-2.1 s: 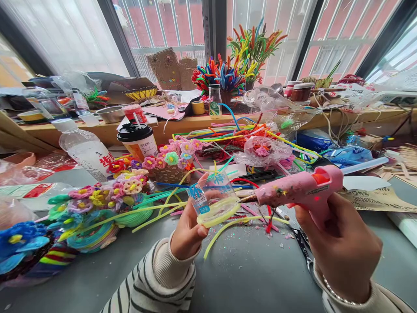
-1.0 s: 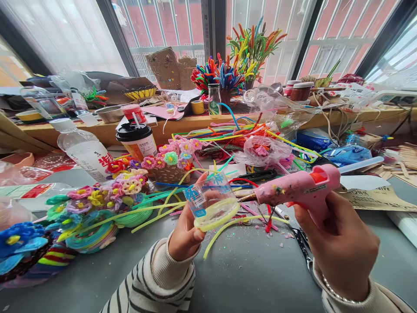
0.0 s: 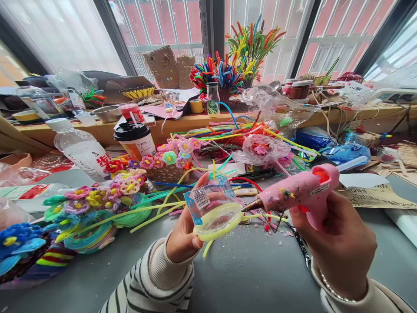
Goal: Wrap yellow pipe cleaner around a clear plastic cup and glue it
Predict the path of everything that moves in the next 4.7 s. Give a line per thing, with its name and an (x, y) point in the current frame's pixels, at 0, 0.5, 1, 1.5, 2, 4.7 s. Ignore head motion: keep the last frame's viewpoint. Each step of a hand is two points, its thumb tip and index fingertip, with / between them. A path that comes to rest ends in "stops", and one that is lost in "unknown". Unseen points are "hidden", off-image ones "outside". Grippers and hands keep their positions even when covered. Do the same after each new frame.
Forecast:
clear plastic cup with yellow rim: (213, 208) (213, 208) (212, 207) (211, 206) (210, 209) (159, 195)
left hand: (199, 240)/(200, 176) (200, 240)/(201, 176) (194, 242)/(200, 175) (195, 238)/(206, 178) (191, 239)/(204, 177) (126, 217)/(187, 202)

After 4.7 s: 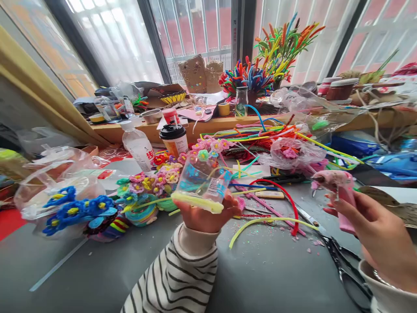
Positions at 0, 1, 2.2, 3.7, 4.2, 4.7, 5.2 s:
clear plastic cup with yellow rim: (201, 183) (197, 172) (235, 181) (243, 186) (243, 185) (241, 186) (240, 187)
yellow pipe cleaner: (264, 220) (264, 220) (289, 188) (268, 201) (267, 200) (262, 198) (259, 199)
left hand: (179, 196)/(223, 192) (171, 184)/(206, 168) (232, 200)/(223, 168) (237, 204)/(230, 174) (237, 202)/(227, 173) (233, 194)/(229, 176) (235, 194)/(235, 179)

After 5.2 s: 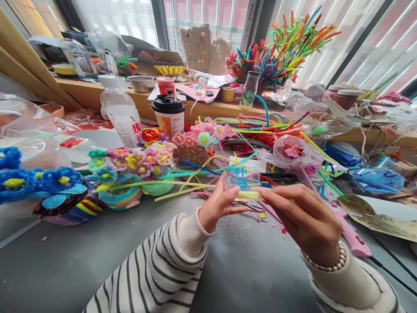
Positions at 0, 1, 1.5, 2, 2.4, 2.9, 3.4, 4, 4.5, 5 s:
yellow pipe cleaner: (257, 194) (253, 193) (253, 193) (255, 192) (256, 192) (268, 191) (263, 192) (261, 193) stops
left hand: (240, 186)/(235, 170) (238, 191)/(222, 171) (238, 189)/(224, 171) (240, 187)/(227, 171) (239, 187)/(228, 170) (236, 185)/(228, 167) (233, 186)/(229, 166) (231, 186)/(230, 164) (229, 187)/(233, 163) (227, 185)/(234, 163)
right hand: (273, 201)/(261, 192) (270, 200)/(259, 192) (270, 201)/(259, 191) (269, 199)/(259, 189) (271, 197)/(261, 186) (274, 200)/(272, 189) (284, 203)/(277, 194) (285, 206)/(275, 197) stops

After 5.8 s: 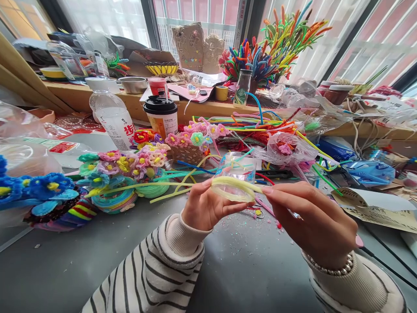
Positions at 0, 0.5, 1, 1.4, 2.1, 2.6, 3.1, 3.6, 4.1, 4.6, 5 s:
clear plastic cup with yellow rim: (235, 177) (235, 177) (235, 176) (234, 175) (233, 174) (232, 174) (230, 174) (230, 173) (231, 174) (231, 184) (230, 189)
yellow pipe cleaner: (248, 186) (247, 186) (244, 184) (244, 182) (241, 182) (241, 181) (240, 182) (239, 182) (239, 184) (237, 205) (235, 210)
left hand: (214, 180)/(232, 167) (213, 179)/(232, 166) (212, 179)/(237, 170) (211, 176)/(239, 173) (213, 177)/(239, 174) (213, 176)/(238, 175) (212, 177)/(239, 176) (213, 178)/(239, 175) (212, 179)/(242, 175) (199, 191)/(223, 162) (196, 197)/(226, 161)
right hand: (273, 203)/(266, 197) (272, 202)/(263, 195) (268, 204)/(259, 194) (265, 202)/(259, 191) (263, 207)/(255, 193) (262, 208)/(253, 192) (264, 209)/(257, 194) (262, 211)/(253, 198) (262, 212)/(254, 198) (261, 213)/(255, 207) (261, 216)/(254, 216)

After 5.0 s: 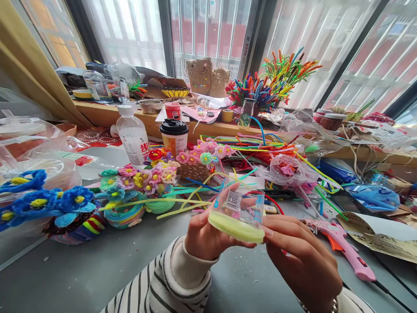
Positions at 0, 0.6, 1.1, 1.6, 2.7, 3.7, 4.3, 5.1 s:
yellow pipe cleaner: (244, 230) (244, 220) (246, 226) (246, 223) stops
left hand: (210, 216)/(234, 182) (210, 205)/(234, 183) (212, 206)/(241, 189) (215, 205)/(241, 189) (215, 202)/(241, 191) (214, 201)/(240, 190) (213, 201)/(242, 188) (215, 203)/(244, 188)
right hand: (269, 238)/(263, 237) (266, 233)/(265, 229) (265, 236)/(262, 197) (266, 237)/(262, 197) (265, 238)/(255, 198) stops

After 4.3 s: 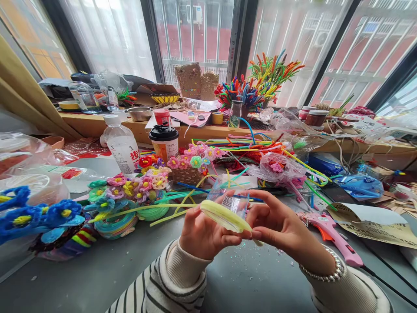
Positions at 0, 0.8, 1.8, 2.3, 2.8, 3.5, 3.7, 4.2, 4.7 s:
clear plastic cup with yellow rim: (229, 204) (230, 205) (253, 241) (255, 242) (243, 225) (244, 215) stops
yellow pipe cleaner: (235, 220) (236, 221) (249, 262) (251, 264) (242, 239) (253, 236) (252, 239) (263, 236) (249, 241)
left hand: (201, 204)/(232, 189) (204, 206)/(234, 189) (219, 243)/(242, 199) (219, 243)/(243, 200) (214, 219)/(241, 199) (221, 200)/(250, 207) (225, 201)/(239, 201) (231, 206)/(236, 203) (237, 213)/(232, 198)
right hand: (253, 234)/(242, 197) (251, 234)/(242, 198) (261, 245)/(247, 220) (260, 242)/(247, 220) (265, 252)/(247, 217) (261, 214)/(265, 223) (257, 211)/(263, 220) (257, 199)/(257, 207) (251, 205)/(253, 212)

